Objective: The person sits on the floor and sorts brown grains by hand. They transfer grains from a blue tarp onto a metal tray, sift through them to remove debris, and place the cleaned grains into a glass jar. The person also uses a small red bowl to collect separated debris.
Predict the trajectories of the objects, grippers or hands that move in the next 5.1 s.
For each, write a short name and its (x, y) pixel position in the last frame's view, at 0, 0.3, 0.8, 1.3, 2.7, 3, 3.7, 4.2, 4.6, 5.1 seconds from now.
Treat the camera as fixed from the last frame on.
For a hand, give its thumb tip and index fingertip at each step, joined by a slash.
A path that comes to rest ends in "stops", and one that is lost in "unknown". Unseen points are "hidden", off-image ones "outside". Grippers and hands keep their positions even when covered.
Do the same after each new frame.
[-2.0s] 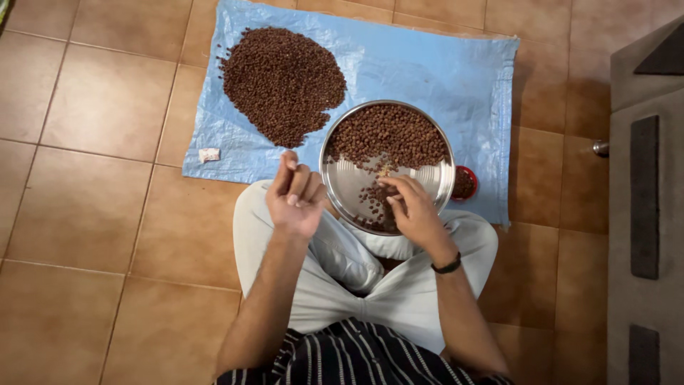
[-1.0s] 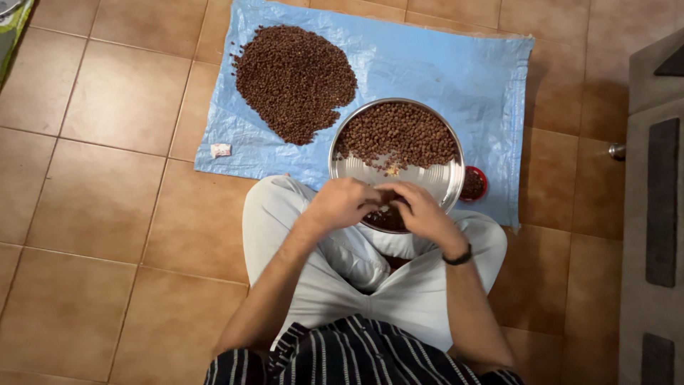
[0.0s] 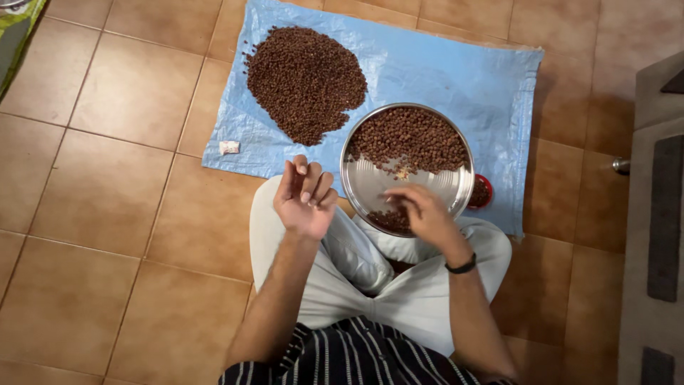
small red bowl: (479, 191) (479, 191) (479, 191) (479, 191) (467, 177) (468, 177) (483, 182) (477, 185) (481, 177) (482, 173)
left hand: (289, 162)/(303, 175) (314, 166)/(326, 178) (312, 175)/(327, 187) (377, 192)/(390, 205) (427, 246)/(428, 243) (427, 245)/(428, 242) (433, 248)/(433, 244) (434, 249)/(439, 241) (435, 262)/(442, 256) (344, 111)/(347, 109)
right hand: (406, 204)/(386, 191) (400, 215)/(379, 201) (415, 216)/(401, 202) (418, 232)/(422, 219) (487, 168)/(478, 172) (491, 164)/(483, 163) (500, 169)/(499, 163) (478, 176)/(483, 169) (480, 174)/(477, 167) (478, 178)/(477, 172)

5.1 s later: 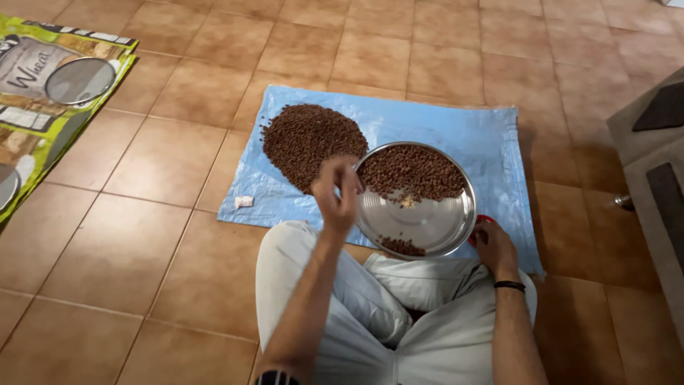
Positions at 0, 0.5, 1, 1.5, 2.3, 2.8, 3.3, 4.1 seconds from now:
round steel tray with brown grains: (414, 200) (414, 200) (411, 209) (409, 204) (411, 207) (411, 206) (411, 206) (394, 192)
left hand: (352, 172)/(355, 170) (342, 156)/(333, 153) (349, 175)/(346, 168) (351, 174)/(349, 168) (351, 174)/(349, 169) (349, 172)/(348, 166) (347, 173)/(346, 167) (325, 205)/(351, 222)
right hand: (479, 233)/(477, 228) (510, 224)/(513, 221) (373, 196)/(364, 188) (383, 199)/(374, 191) (378, 202)/(380, 199) (388, 195)/(381, 190) (374, 194)/(373, 191) (337, 235)/(330, 226)

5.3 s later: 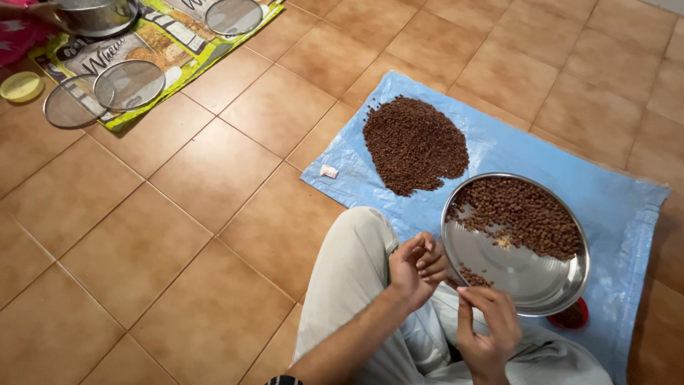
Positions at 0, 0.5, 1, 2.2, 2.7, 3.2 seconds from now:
left hand: (418, 235)/(425, 249) (418, 227)/(423, 240) (460, 164)/(464, 177) (473, 206)/(471, 201) (464, 187)/(464, 192) (424, 264)/(433, 288)
right hand: (461, 295)/(465, 291) (474, 295)/(476, 291) (518, 306)/(522, 294) (485, 245)/(487, 242) (496, 249)/(501, 243) (439, 307)/(437, 292)

